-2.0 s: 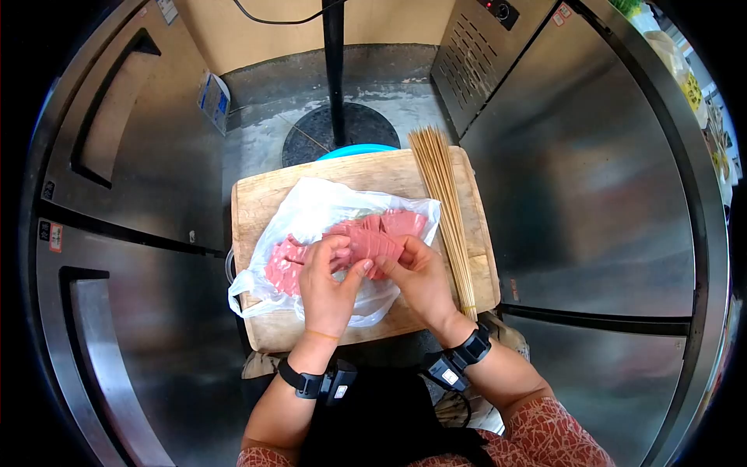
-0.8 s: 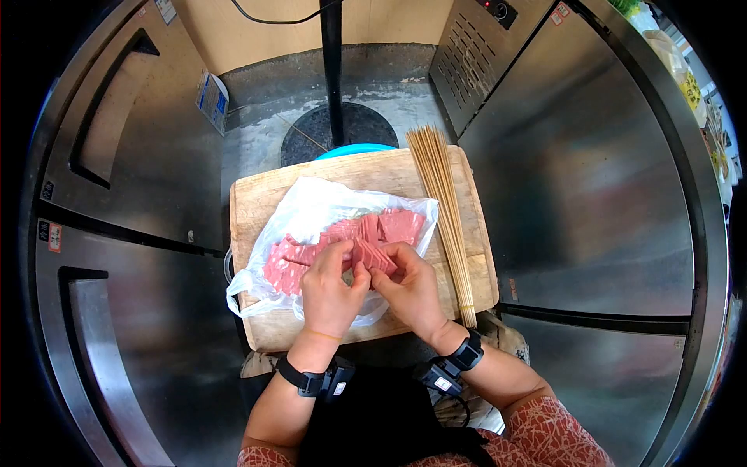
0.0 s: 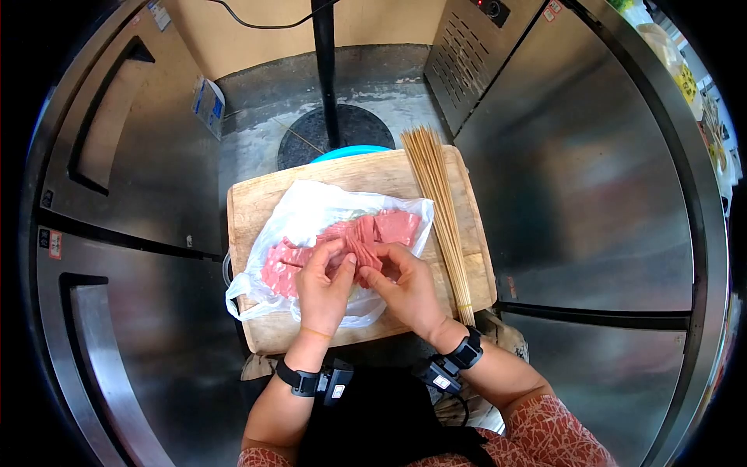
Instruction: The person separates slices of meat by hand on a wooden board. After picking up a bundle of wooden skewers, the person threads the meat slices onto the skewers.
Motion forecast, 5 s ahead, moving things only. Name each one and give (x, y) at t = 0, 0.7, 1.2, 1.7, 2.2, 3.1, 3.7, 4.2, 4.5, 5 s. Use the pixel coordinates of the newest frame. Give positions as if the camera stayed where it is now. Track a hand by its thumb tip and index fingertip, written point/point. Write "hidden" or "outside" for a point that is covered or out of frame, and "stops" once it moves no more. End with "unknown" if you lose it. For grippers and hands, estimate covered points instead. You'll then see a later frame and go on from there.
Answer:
stack of pink meat slices: (360, 253) (360, 252) (360, 248) (361, 251) (358, 252) (348, 247) (347, 236) (356, 233) (358, 247) (357, 249)
small stack of pink meat slices: hidden hidden hidden hidden hidden (377, 269) (402, 252) (382, 264) stops
left hand: (352, 258)/(345, 242) (358, 261)/(348, 239) (358, 258)/(351, 235) (360, 264)/(355, 241) (358, 263)/(356, 242) (350, 262)/(346, 230) (341, 253)/(333, 221) (353, 252)/(340, 220) (361, 266)/(357, 234) (359, 269)/(360, 238)
right hand: (366, 270)/(367, 255) (371, 268)/(370, 253) (368, 269)/(370, 250) (372, 261)/(377, 262) (371, 262)/(379, 265) (383, 257)/(388, 262) (418, 238)/(420, 239) (397, 253)/(397, 234) (378, 265)/(380, 249) (374, 267)/(379, 257)

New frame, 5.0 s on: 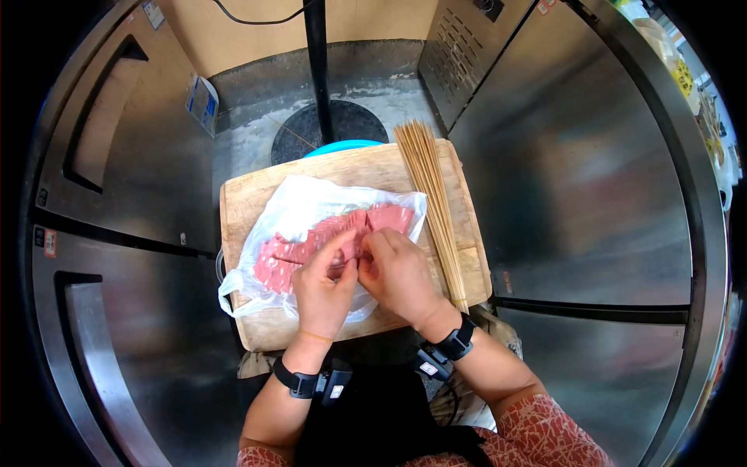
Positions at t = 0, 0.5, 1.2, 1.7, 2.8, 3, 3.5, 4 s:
stack of pink meat slices: (349, 243) (343, 234) (319, 216) stops
left hand: (351, 263)/(352, 232) (337, 247)/(331, 218) (345, 258)/(343, 245) (364, 262)/(359, 245) (362, 257)/(364, 249) (365, 258)/(371, 248) (356, 262)/(364, 257) (306, 236)/(306, 228)
right hand: (366, 261)/(371, 251) (363, 267)/(367, 251) (497, 447)/(474, 451) (388, 260)/(390, 248) (380, 262)/(386, 251) (379, 267)/(388, 257) (382, 278)/(376, 270) (382, 266)/(374, 256)

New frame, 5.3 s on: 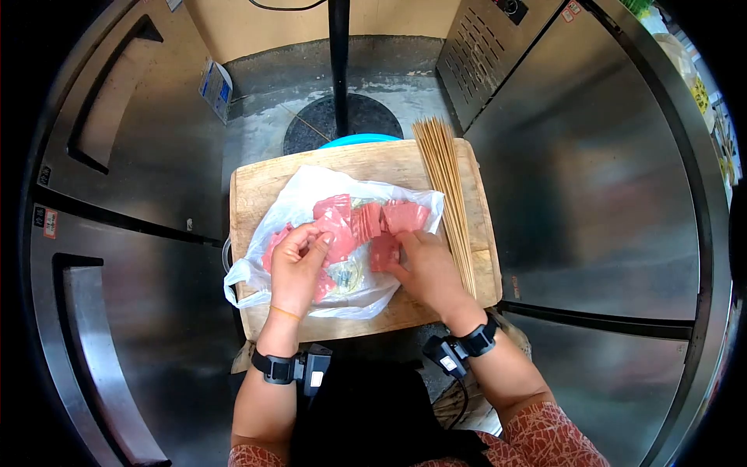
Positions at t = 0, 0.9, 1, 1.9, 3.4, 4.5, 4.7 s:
small stack of pink meat slices: (384, 252) (382, 250) (381, 254) (380, 252) (369, 249) (368, 237) (367, 240)
left hand: (331, 238)/(331, 233) (309, 248)/(301, 227) (341, 265)/(337, 244) (365, 248)/(365, 234) (360, 249)/(360, 244) (370, 248)/(364, 237) (369, 253)/(361, 238)
right hand: (395, 263)/(401, 239) (386, 262)/(397, 236) (384, 265)/(398, 245) (394, 251)/(387, 244) (384, 254)/(377, 244) (378, 258)/(379, 245) (378, 259)/(377, 246)

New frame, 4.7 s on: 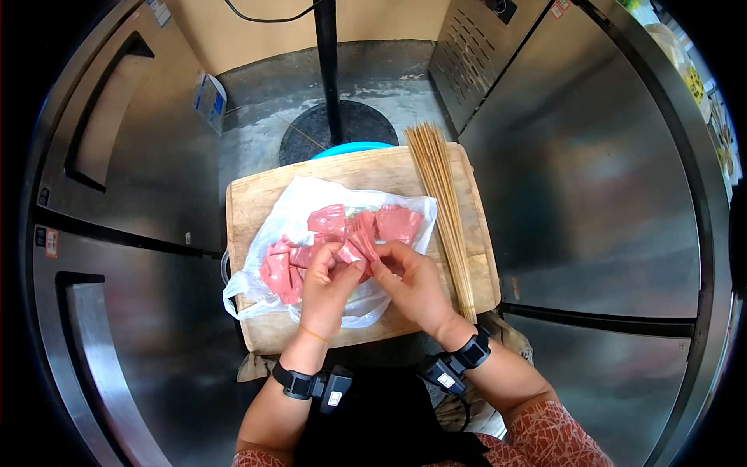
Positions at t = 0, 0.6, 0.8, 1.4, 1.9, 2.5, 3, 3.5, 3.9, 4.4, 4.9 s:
small stack of pink meat slices: (360, 250) (350, 258) (349, 259) (364, 252) (351, 250) (346, 253) (345, 260) (349, 258) (346, 256) (343, 259) (357, 258)
left hand: (362, 263)/(354, 249) (358, 269)/(352, 251) (356, 269)/(350, 251) (335, 269)/(328, 253) (342, 271)/(331, 256) (344, 264)/(343, 253) (356, 268)/(347, 260) (350, 269)/(343, 263) (355, 264)/(348, 256) (347, 268)/(340, 249) (352, 268)/(345, 253)

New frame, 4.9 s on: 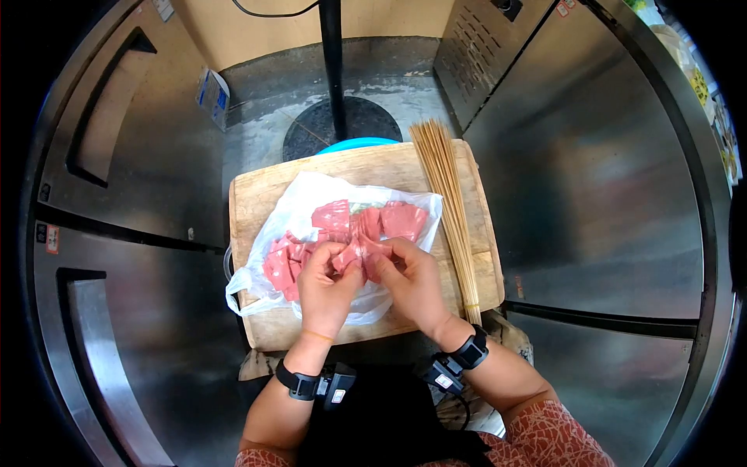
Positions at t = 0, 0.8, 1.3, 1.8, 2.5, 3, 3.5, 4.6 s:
small stack of pink meat slices: (362, 255) (323, 278) (306, 282) hidden hidden hidden hidden hidden
stack of pink meat slices: (404, 221) (404, 221) (393, 221) (404, 226) (391, 240) (384, 245) (384, 251) (384, 258)
left hand: (357, 265)/(350, 249) (324, 279)/(321, 258) (283, 262)/(279, 239) (335, 246)/(332, 228) (386, 264)/(381, 239) (380, 264)/(377, 249) (374, 264)/(376, 258) (370, 262)/(366, 252)
right hand: (373, 260)/(372, 251) (345, 295)/(335, 267) (410, 232)/(405, 206) (408, 244)/(417, 210) (397, 248)/(406, 236) (391, 256)/(397, 246) (392, 259)/(396, 246) (390, 259)/(388, 244)

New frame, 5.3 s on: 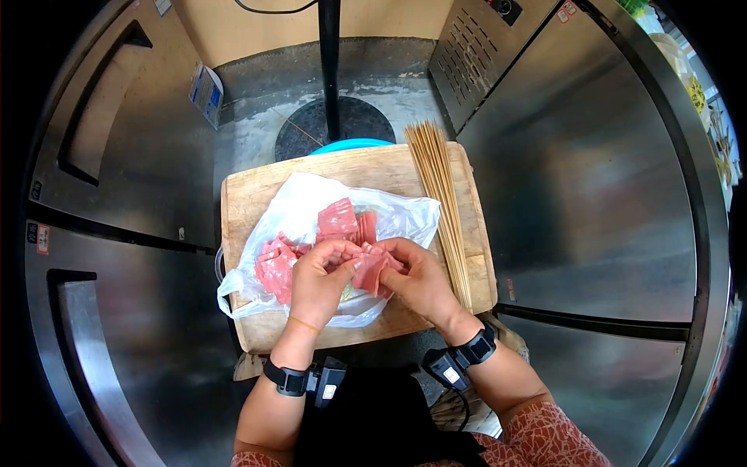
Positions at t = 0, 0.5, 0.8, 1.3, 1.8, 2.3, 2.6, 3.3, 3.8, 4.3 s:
stack of pink meat slices: (373, 269) (372, 270) (373, 268) (378, 262) (374, 259) (370, 255) (356, 255) (371, 259) stops
left hand: (358, 263)/(357, 253) (357, 265)/(358, 254) (356, 264)/(357, 254) (355, 264)/(351, 259) (315, 260)/(311, 243) (343, 256)/(353, 249) (341, 244)/(359, 237) (354, 267)/(347, 239) (364, 271)/(360, 255) (362, 261)/(361, 254)
right hand: (377, 271)/(372, 253) (377, 271)/(371, 255) (378, 265)/(372, 253) (386, 256)/(382, 247) (384, 264)/(377, 238) (379, 259)/(386, 252) (387, 270)/(380, 255) (382, 258)/(376, 249) (376, 263)/(371, 256) (380, 261)/(381, 256)

